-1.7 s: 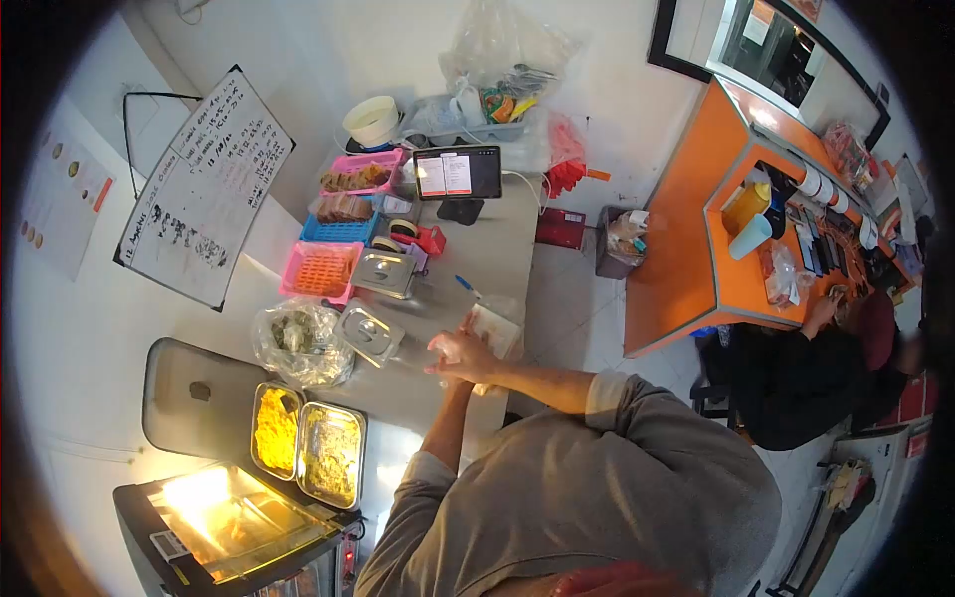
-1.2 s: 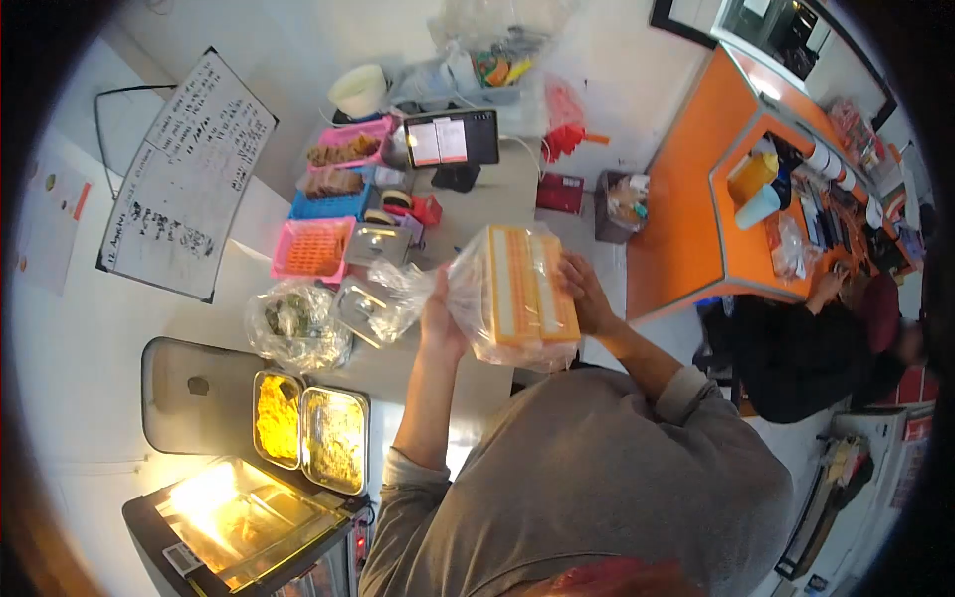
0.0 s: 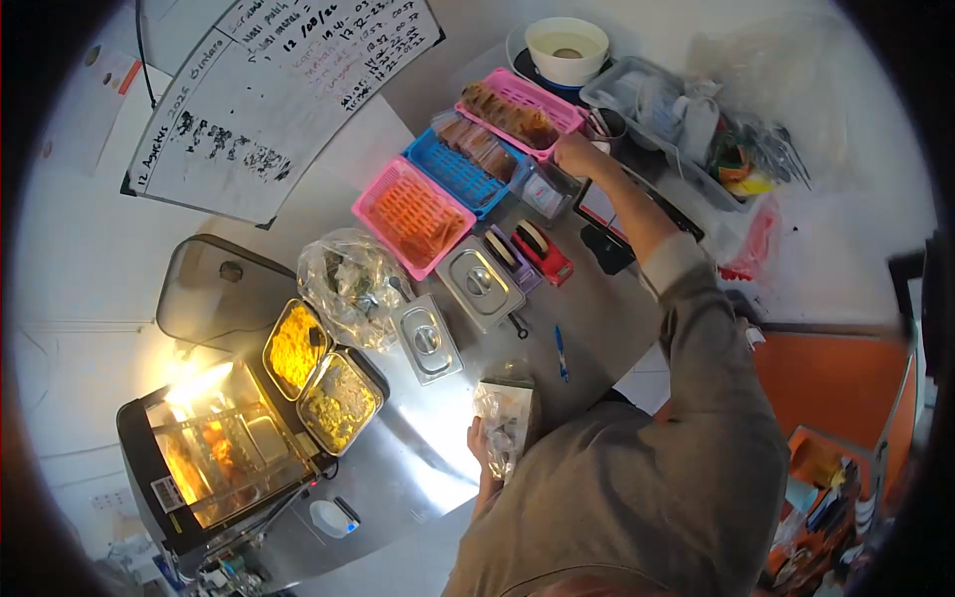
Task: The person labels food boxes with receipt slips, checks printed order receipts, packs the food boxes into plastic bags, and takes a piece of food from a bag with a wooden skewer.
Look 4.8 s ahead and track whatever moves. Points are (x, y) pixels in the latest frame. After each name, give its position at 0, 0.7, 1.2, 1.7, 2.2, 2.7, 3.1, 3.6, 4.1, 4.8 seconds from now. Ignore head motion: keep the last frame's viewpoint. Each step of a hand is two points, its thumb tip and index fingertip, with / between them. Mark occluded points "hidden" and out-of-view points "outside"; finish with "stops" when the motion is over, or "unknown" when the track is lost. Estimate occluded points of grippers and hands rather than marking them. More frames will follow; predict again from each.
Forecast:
food boxes in clear plastic bag: (504, 418) (506, 414) (506, 434) (634, 489) (740, 539) (770, 555) (772, 547) stops
left hand: (497, 424)/(493, 421) (490, 417)/(498, 416) (482, 437)/(490, 430) (614, 483)/(617, 474) (743, 523)/(750, 519) (767, 556)/(769, 547) (764, 543)/(766, 541) (771, 529)/(770, 531) stops
right hand: (559, 164)/(562, 165) (535, 192)/(535, 192) (575, 279)/(575, 276) (680, 539)/(682, 535) (740, 547)/(739, 546) (756, 549)/(755, 548) (755, 567)/(755, 567) (759, 553)/(759, 551) (767, 546)/(765, 543) (771, 542)/(764, 541)

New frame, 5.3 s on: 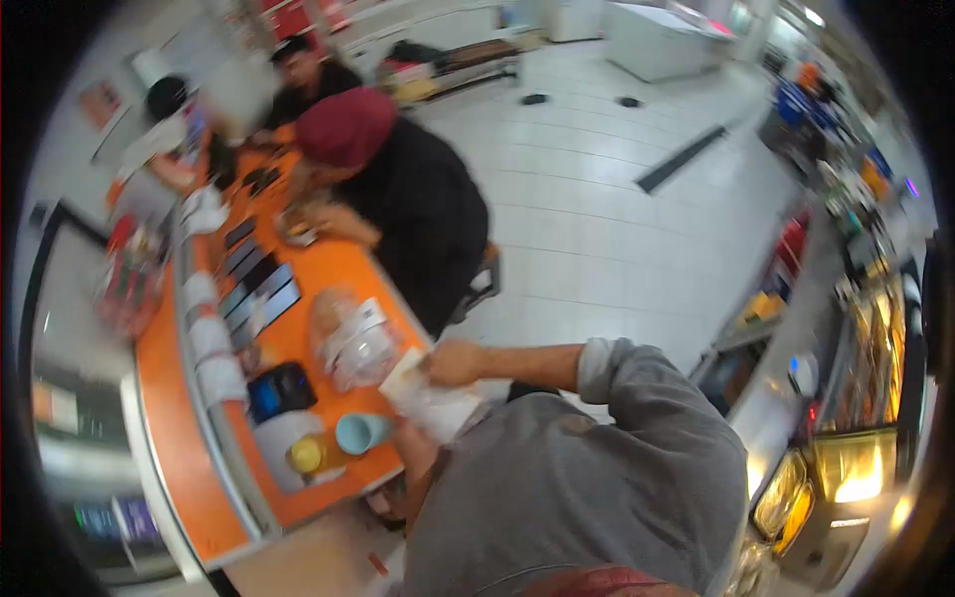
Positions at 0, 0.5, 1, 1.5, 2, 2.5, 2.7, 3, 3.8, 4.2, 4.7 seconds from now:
printed receipt slip: (201, 291) (201, 291) (201, 297) (406, 413) (421, 482) (387, 512) (350, 494) (348, 471) (359, 489) (257, 512) (258, 513)
light blue plastic cup: (361, 433) (361, 433) (361, 433) (361, 433) (358, 436) (306, 364) (299, 334) (321, 382) (462, 335) (415, 353) (373, 345)
left hand: (428, 420)/(424, 412) (435, 438)/(429, 442) (507, 463)/(497, 468) (420, 403)/(398, 402) (419, 492)/(411, 490) (381, 527)/(376, 523) (344, 505)/(338, 495) (337, 478)/(338, 464) (358, 488)/(347, 479) (236, 520)/(236, 513) (238, 520)/(242, 511)
right hand: (435, 386)/(433, 373) (316, 331)/(308, 322) (199, 271)/(204, 270) (410, 384)/(400, 395) (379, 431)/(329, 416) (317, 388)/(275, 333) (293, 382)/(254, 305) (301, 440)/(259, 375) (444, 398)/(443, 314) (416, 405)/(385, 331) (373, 398)/(346, 327)

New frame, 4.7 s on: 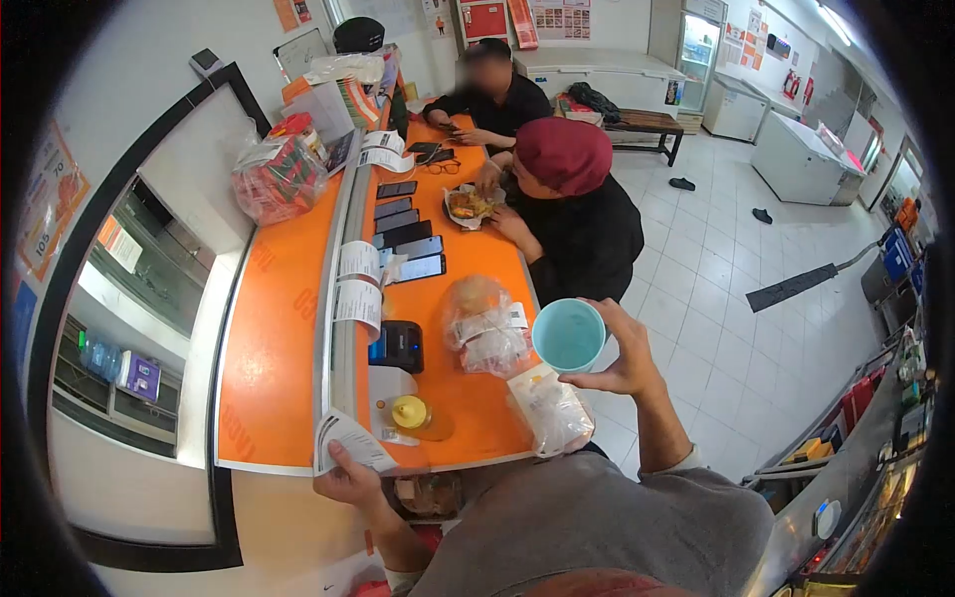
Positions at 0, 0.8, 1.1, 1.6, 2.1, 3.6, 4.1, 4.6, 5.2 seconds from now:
printed receipt slip: (351, 443) (355, 449) (357, 453) (358, 455) (347, 449) (346, 439) (346, 439) (342, 442) (374, 475)
light blue plastic cup: (569, 336) (561, 301) (559, 293) (604, 363) (582, 384) (635, 227) (591, 304) (467, 364) (436, 370)
left hand: (325, 441)/(332, 434) (335, 441)/(334, 444) (333, 450)/(331, 453) (328, 455)/(303, 455) (327, 444)/(333, 442) (327, 442)/(324, 445) (326, 440)/(322, 443) (322, 440)/(320, 435) (361, 478)/(347, 472)
right hand: (565, 378)/(580, 307) (543, 329)/(575, 275) (542, 312)/(585, 282) (587, 372)/(620, 350) (566, 395)/(598, 377) (525, 297)/(589, 229) (572, 347)/(618, 240) (478, 386)/(460, 338) (448, 385)/(437, 347)

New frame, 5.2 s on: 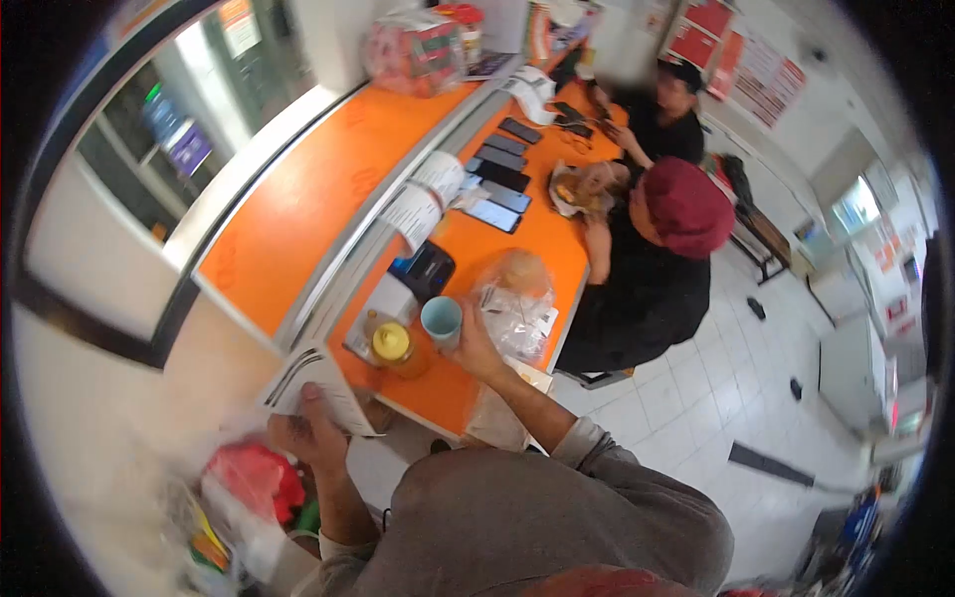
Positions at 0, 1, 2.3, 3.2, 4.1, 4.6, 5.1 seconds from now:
printed receipt slip: (316, 391) outside outside outside (523, 411) (517, 408) (524, 414)
left hand: (303, 387)/(295, 372) outside outside outside (537, 385)/(535, 380) (541, 376)/(536, 372) (520, 395)/(528, 370)
right hand: (443, 341)/(458, 302) outside outside outside (515, 488)/(505, 485) (494, 454)/(489, 466) (512, 466)/(525, 464)

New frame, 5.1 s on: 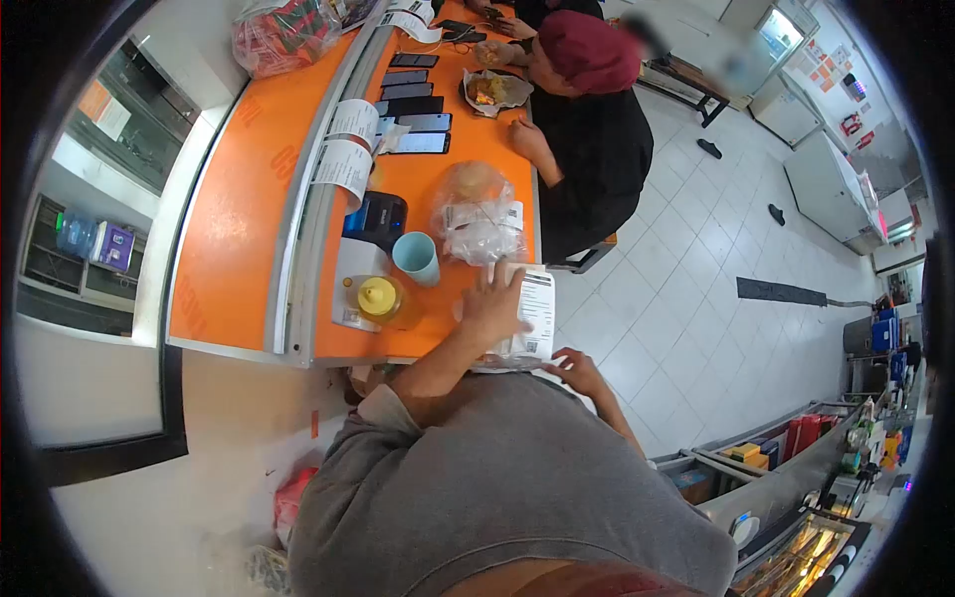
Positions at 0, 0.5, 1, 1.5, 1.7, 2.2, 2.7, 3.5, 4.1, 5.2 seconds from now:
food boxes in clear plastic bag: (516, 316) (536, 244) (236, 254) (249, 116) (237, 105) stops
printed receipt slip: (533, 312) (559, 219) (201, 197) (245, 78) stops
clear plastic bag of snacks: (477, 215) (477, 215) (477, 215) (477, 215) (473, 213) (475, 223) (475, 219) (442, 181) stops
wooden skewer: hidden hidden hidden hidden hidden hidden hidden (543, 203) (442, 329) (476, 183)
left hand: (522, 293)/(518, 264) (424, 202)/(429, 183) (95, 209)/(92, 180) (200, 60)/(197, 62) (274, 31)/(245, 6) (467, 199)/(491, 185) (469, 158)/(472, 154) outside unknown
right hand: (544, 367)/(556, 361) (563, 349)/(559, 349) (550, 303)/(553, 298) (520, 241)/(527, 226) (486, 233)/(494, 214) (495, 181)/(495, 176) (490, 180)/(489, 178) (595, 207)/(582, 209) (633, 149)/(601, 155) (492, 190)/(492, 192)

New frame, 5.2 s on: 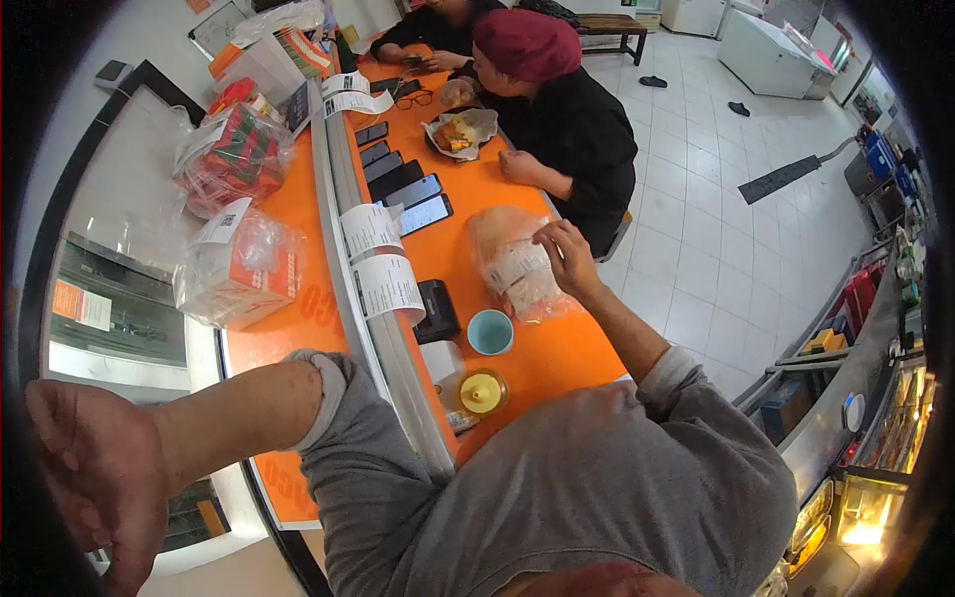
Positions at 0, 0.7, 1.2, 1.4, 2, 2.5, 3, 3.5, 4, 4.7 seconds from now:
right hand: (541, 240)/(542, 242) (556, 245)/(555, 238) (575, 248)/(567, 244) (574, 248)/(565, 243) (577, 239)/(569, 234) (565, 219)/(556, 218) (566, 193)/(552, 194) (554, 220)/(545, 220) (549, 231)/(545, 228) (527, 243)/(525, 240)

